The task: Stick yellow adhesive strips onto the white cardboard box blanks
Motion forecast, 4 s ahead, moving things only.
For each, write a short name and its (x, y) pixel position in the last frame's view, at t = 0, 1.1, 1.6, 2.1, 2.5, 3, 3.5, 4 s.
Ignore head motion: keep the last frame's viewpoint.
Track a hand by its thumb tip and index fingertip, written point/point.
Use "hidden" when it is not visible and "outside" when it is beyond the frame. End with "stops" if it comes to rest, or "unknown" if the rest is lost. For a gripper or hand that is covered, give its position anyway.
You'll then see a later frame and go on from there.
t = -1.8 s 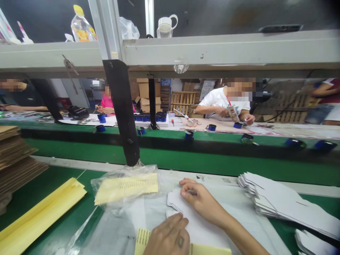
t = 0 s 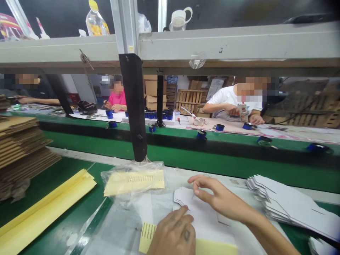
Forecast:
right hand: (195, 192)/(198, 200) (194, 195)/(189, 199) (192, 195)/(189, 198) (193, 194)/(191, 196) (190, 196)/(188, 198) (192, 196)/(187, 196) (191, 195)/(187, 195) (184, 196)/(182, 183)

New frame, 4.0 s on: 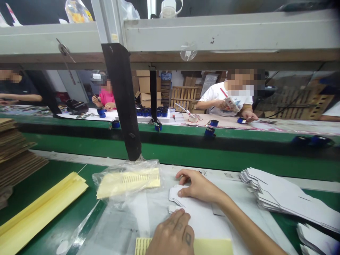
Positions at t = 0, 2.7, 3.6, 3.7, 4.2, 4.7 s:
yellow adhesive strip sheet: (186, 247) (192, 231) (188, 232) (191, 240) (192, 245) (192, 247)
white cardboard box blank: (200, 215) outside stops
left hand: (182, 230)/(191, 229) (180, 222)/(189, 226) (177, 225)/(185, 230) (179, 231)/(190, 232) (182, 229)/(189, 235) (184, 231)/(189, 235)
right hand: (180, 193)/(177, 180) (196, 221)/(190, 224) (202, 203)/(200, 209) (193, 195)/(194, 202) (185, 190)/(182, 193) (184, 190)/(181, 193)

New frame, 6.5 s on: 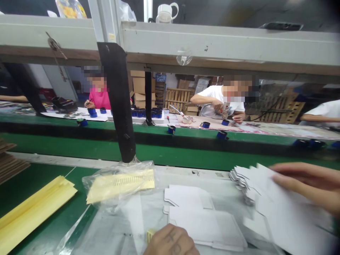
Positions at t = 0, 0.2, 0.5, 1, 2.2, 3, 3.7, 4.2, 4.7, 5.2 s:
yellow adhesive strip sheet: hidden hidden hidden (198, 242) (187, 249) stops
white cardboard box blank: hidden hidden outside (302, 240) stops

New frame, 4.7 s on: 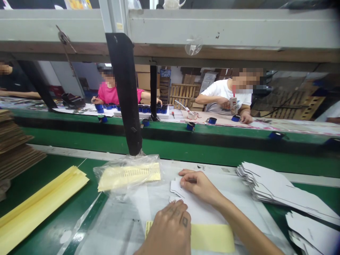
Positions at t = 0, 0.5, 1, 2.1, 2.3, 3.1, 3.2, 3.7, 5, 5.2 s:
yellow adhesive strip sheet: (192, 236) (192, 236) (192, 235) (199, 240) (196, 238) (188, 230) (187, 229) (190, 236) (190, 238) (189, 236)
white cardboard box blank: (199, 210) (199, 210) (199, 209) (289, 228) (320, 235) stops
left hand: (184, 223)/(190, 220) (185, 223)/(191, 219) (185, 223)/(191, 219) (183, 225)/(187, 240) (184, 224)/(188, 236) (181, 214)/(184, 226) (180, 214)/(185, 226) (185, 219)/(187, 232) (183, 224)/(189, 225) (181, 222)/(188, 221)
right hand: (181, 183)/(182, 187) (181, 184)/(180, 187) (180, 181)/(178, 173) unknown

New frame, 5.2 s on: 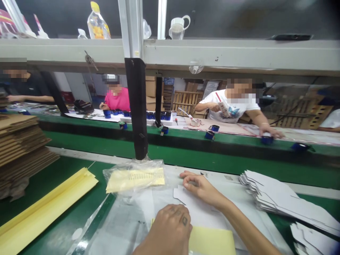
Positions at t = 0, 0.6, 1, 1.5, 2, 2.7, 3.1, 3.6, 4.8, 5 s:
yellow adhesive strip sheet: (192, 239) (194, 240) (193, 240) (193, 240) (193, 240) (160, 226) (175, 231) (194, 236) (190, 231) (190, 232)
white cardboard box blank: (203, 214) (203, 214) (203, 214) (203, 214) (204, 214) hidden hidden (319, 236) stops
left hand: (184, 225)/(191, 225) (185, 225)/(191, 227) (186, 225)/(190, 227) (185, 225)/(189, 227) (183, 227)/(188, 227) (193, 234)/(193, 254) unknown
right hand: (180, 182)/(184, 188) (182, 190)/(182, 193) (183, 189)/(181, 193) (184, 190)/(179, 182) (186, 182)/(181, 179) unknown

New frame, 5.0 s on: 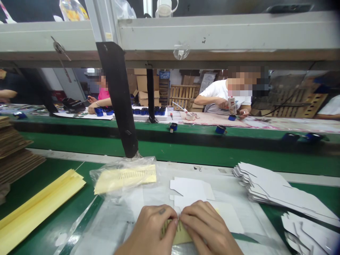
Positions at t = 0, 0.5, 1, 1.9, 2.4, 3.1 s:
yellow adhesive strip sheet: (178, 232) (180, 234) (179, 236) (183, 238) (182, 231) (185, 230)
left hand: (172, 219)/(178, 227) (173, 218)/(178, 228) (173, 220)/(178, 229) (174, 224)/(182, 229) (173, 215)/(183, 218) (172, 217)/(183, 217)
right hand: (190, 222)/(179, 224) (189, 222)/(181, 226) (186, 225)/(180, 229) (189, 187)/(191, 191) (186, 183)/(182, 185) (184, 185)/(181, 186)

